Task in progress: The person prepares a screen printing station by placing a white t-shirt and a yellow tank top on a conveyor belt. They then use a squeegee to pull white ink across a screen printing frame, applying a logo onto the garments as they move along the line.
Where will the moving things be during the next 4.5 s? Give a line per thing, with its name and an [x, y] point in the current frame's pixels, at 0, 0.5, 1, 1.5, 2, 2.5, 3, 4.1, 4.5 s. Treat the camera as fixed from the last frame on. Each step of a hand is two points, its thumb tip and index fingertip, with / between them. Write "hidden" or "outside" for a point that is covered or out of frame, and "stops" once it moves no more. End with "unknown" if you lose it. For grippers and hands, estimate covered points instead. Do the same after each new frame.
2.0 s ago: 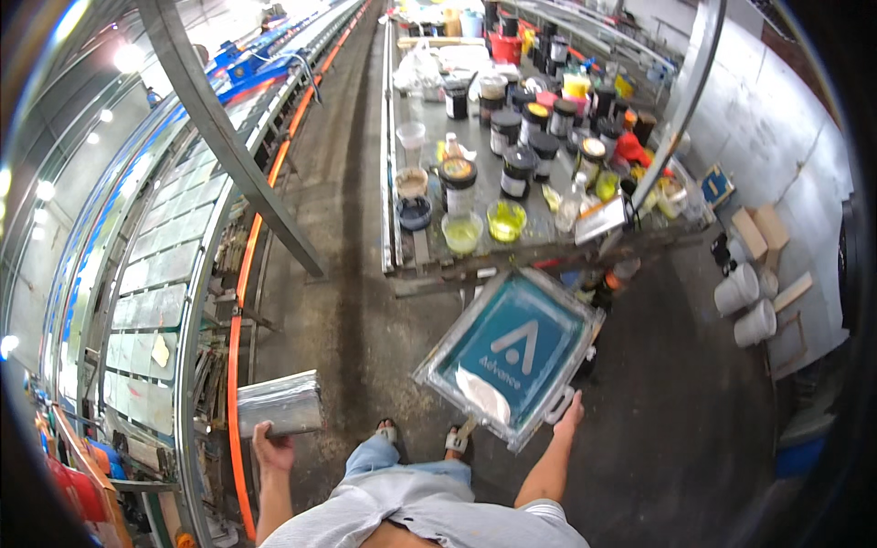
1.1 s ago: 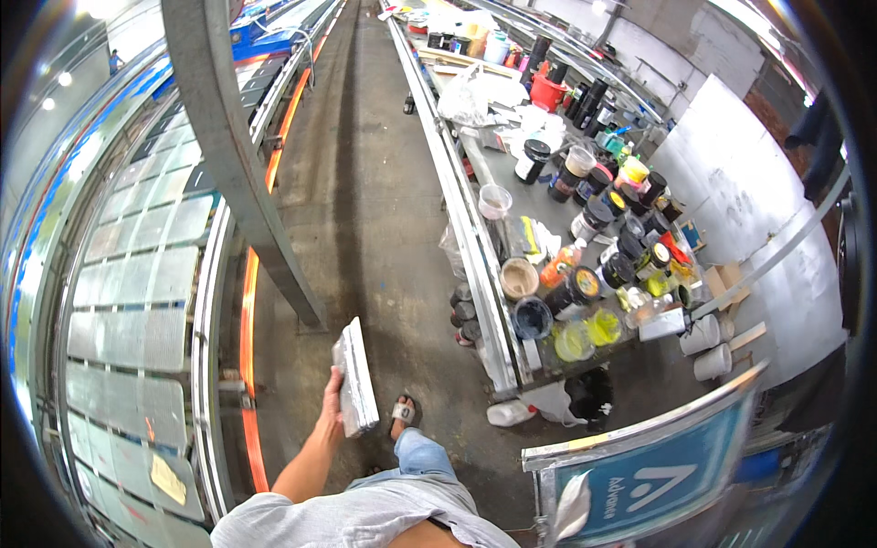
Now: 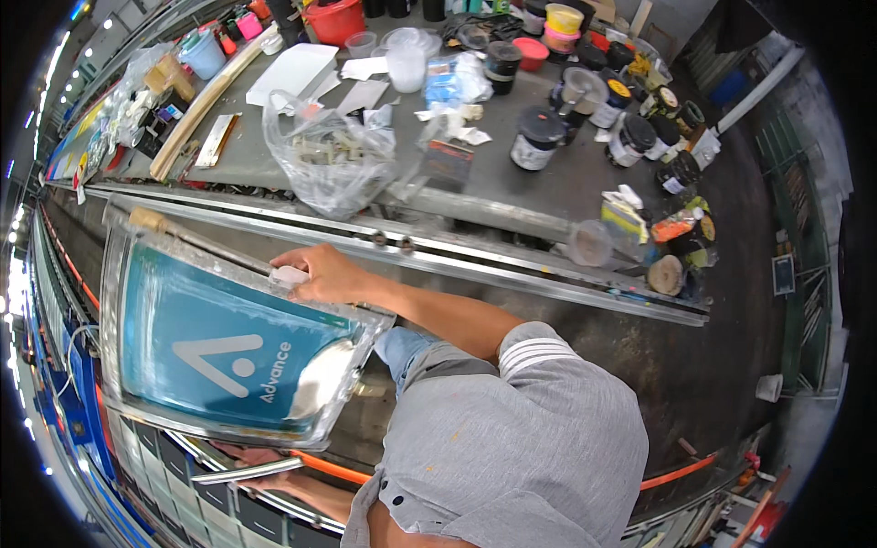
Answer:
teal screen printing frame with Advance logo: [233, 342] [139, 372] [122, 352] [104, 326] hidden hidden hidden [74, 253] [75, 266]
metal squeegee: [247, 471] [119, 442] [97, 391] [84, 359] hidden hidden hidden [55, 277] [59, 290]
white cloth with yellow stains: hidden hidden [112, 134] [112, 134] [112, 134] [99, 153] [109, 172] [78, 114] [61, 141]
gray fabric piece: hidden hidden hidden [106, 161] [106, 161] [121, 156] [137, 158] [169, 151] [169, 151]
left hand: [226, 482]/[219, 449] [93, 440]/[103, 439] [83, 389]/[89, 381] [72, 357]/[77, 355] unknown
right hand: [295, 300]/[274, 263] [169, 362]/[189, 380] [136, 285]/[144, 298] [129, 241]/[136, 249] [101, 211]/[103, 214] [104, 171]/[106, 171] [119, 131]/[125, 128] [65, 97]/[64, 96] [52, 130]/[52, 131]

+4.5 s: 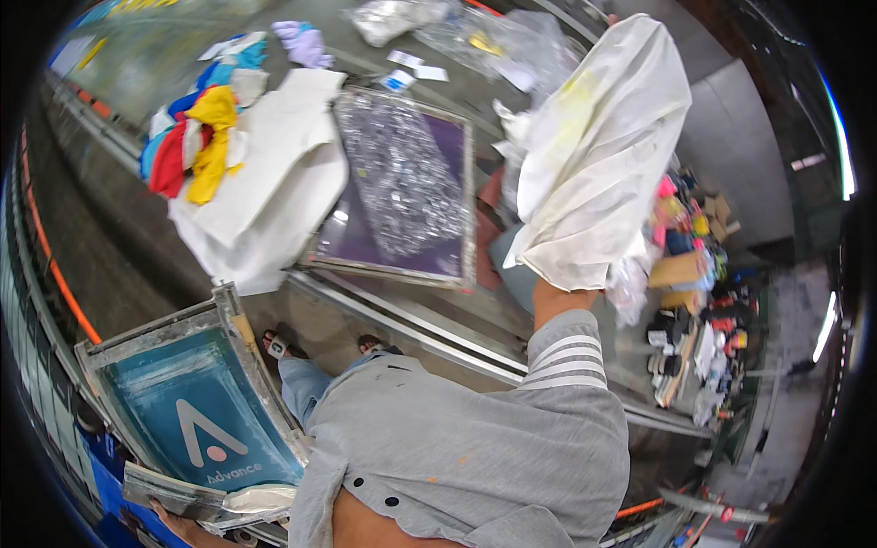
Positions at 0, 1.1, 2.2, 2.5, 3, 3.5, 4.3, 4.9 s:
teal screen printing frame with Advance logo: [196, 415] [67, 322] [43, 174] [43, 146] [63, 99] [81, 66] stops
metal squeegee: [173, 493] hidden hidden hidden [46, 118] [67, 75] [71, 72] [93, 66]
white cloth with yellow stains: [600, 153] [70, 130] [118, 51] [129, 82] [119, 75] stops
right hand: [699, 108]/[688, 93] [75, 80]/[79, 82] [126, 21]/[126, 14] [138, 56]/[142, 54] [64, 114]/[70, 120] [90, 79]/[98, 76] [92, 84]/[97, 86] [97, 110]/[101, 114]

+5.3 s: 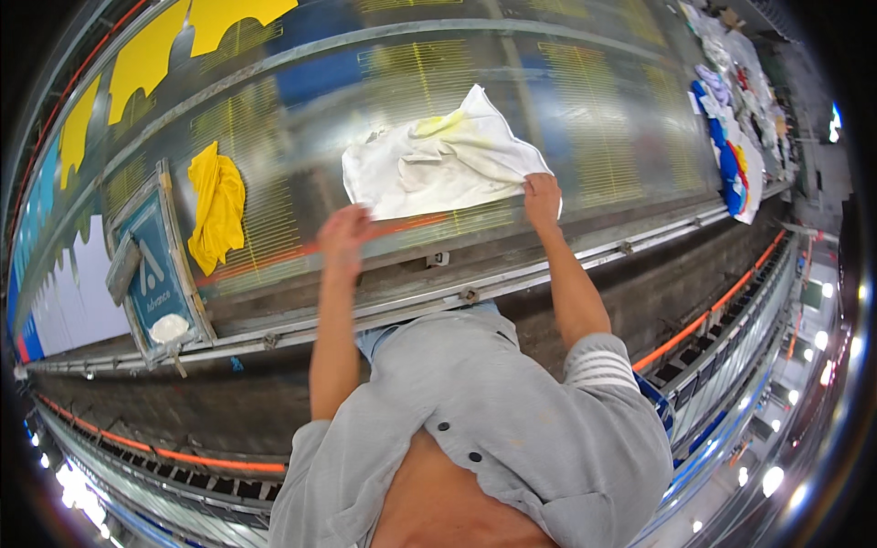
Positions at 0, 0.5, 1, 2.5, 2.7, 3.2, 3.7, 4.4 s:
white cloth with yellow stains: [445, 162] [495, 141] hidden [447, 160] [443, 164] stops
left hand: [344, 209]/[350, 207] [401, 94]/[401, 94] unknown
right hand: [523, 184]/[526, 177] [576, 132]/[575, 123] unknown

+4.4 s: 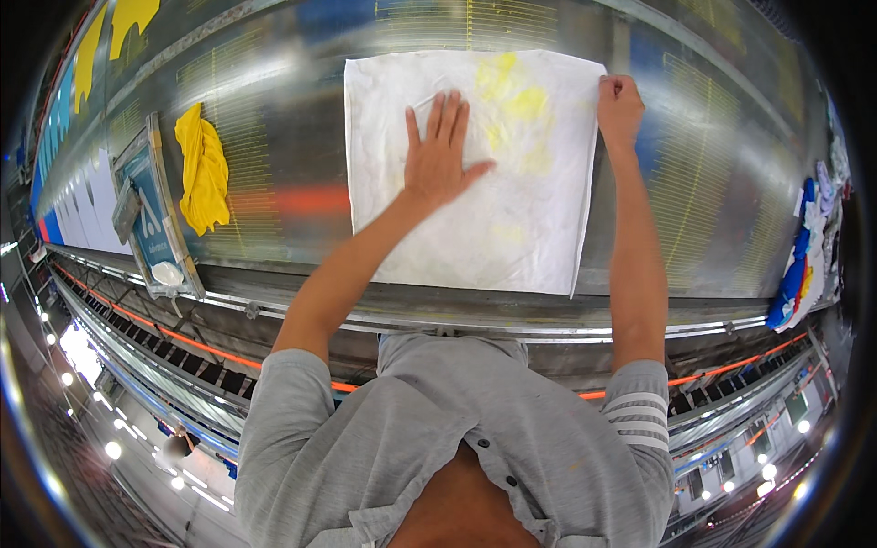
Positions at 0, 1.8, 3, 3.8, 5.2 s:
left hand: [492, 162]/[464, 104] [469, 167]/[456, 119] [543, 196]/[535, 137] [496, 298]/[497, 280] [428, 50]/[397, 17]
right hand: [602, 78]/[606, 82] [599, 74]/[606, 52] [594, 147]/[604, 150] [512, 171]/[523, 136] [452, 148]/[473, 107]

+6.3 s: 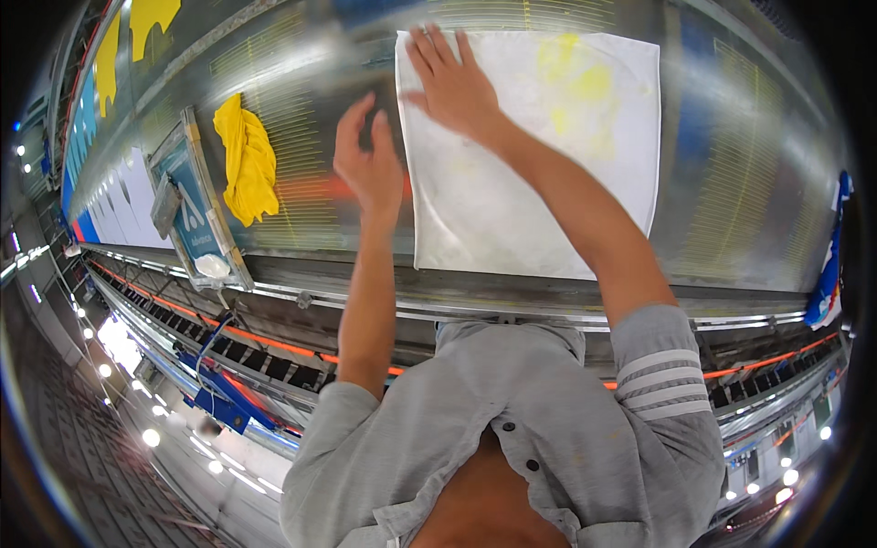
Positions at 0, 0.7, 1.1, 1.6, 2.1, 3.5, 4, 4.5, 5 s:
teal screen printing frame with Advance logo: [195, 208] [195, 208] [195, 208] [195, 208] [195, 208] [168, 223] [164, 231] stops
metal squeegee: [166, 205] [166, 205] [166, 205] [166, 205] [166, 205] [154, 206] [160, 203] [146, 224] [146, 224]
yellow tank top: [247, 160] [247, 160] [247, 160] [247, 160] [247, 160] [247, 160] [246, 156] [187, 269] [217, 176]
left hand: [378, 113]/[370, 103] [410, 237]/[404, 244] [432, 227]/[412, 208] [504, 193]/[474, 155] [335, 258]/[321, 249] [154, 219]/[164, 219] [153, 223]/[162, 226] [217, 205]/[196, 187] [121, 206]/[139, 161]
right hand: [402, 90]/[404, 41] [535, 150]/[555, 113] [430, 229]/[426, 195] [601, 209]/[641, 196] [649, 193]/[671, 187] [201, 244]/[211, 231] [257, 195]/[261, 188] [232, 304]/[234, 301] [328, 134]/[314, 98]

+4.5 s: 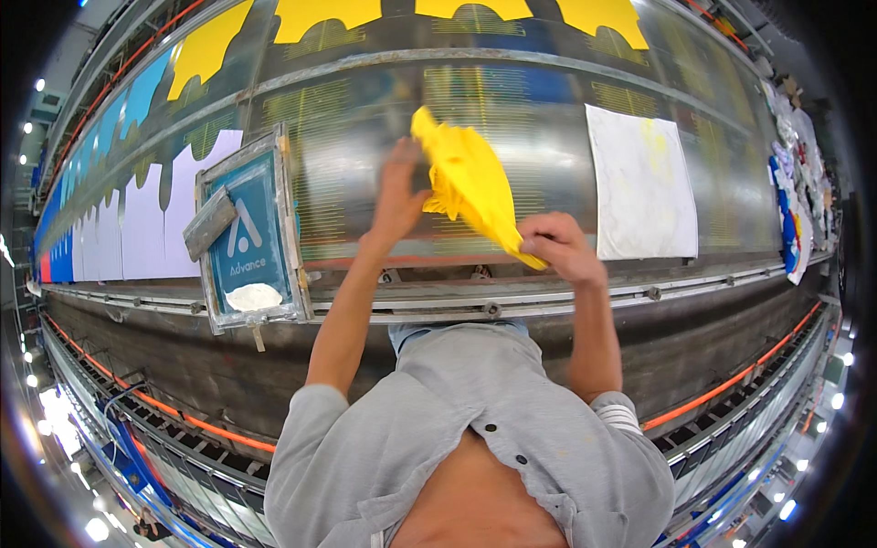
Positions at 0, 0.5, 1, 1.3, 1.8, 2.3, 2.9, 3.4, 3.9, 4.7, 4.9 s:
yellow tank top: [470, 185] [508, 130] [478, 226] [474, 225] [478, 241] [480, 206] [491, 53] [495, 133] [495, 155] [498, 170] [470, 163]
left hand: [422, 185]/[412, 153] [419, 73]/[441, 65] [424, 257]/[426, 244] [389, 260]/[390, 244] [372, 298]/[373, 289] [357, 226]/[355, 220] [331, 34]/[330, 30] [381, 155]/[373, 130] [391, 198]/[376, 175] [399, 216]/[392, 203] [456, 188]/[455, 189]
right hand: [524, 239]/[520, 241] [644, 116]/[610, 108] [564, 236]/[553, 229] [592, 236]/[583, 246] [577, 250]/[573, 255] [599, 181]/[587, 176] [646, 39]/[638, 31] [603, 142]/[603, 131] [603, 172]/[603, 159] [591, 186]/[592, 168] [502, 247]/[486, 224]

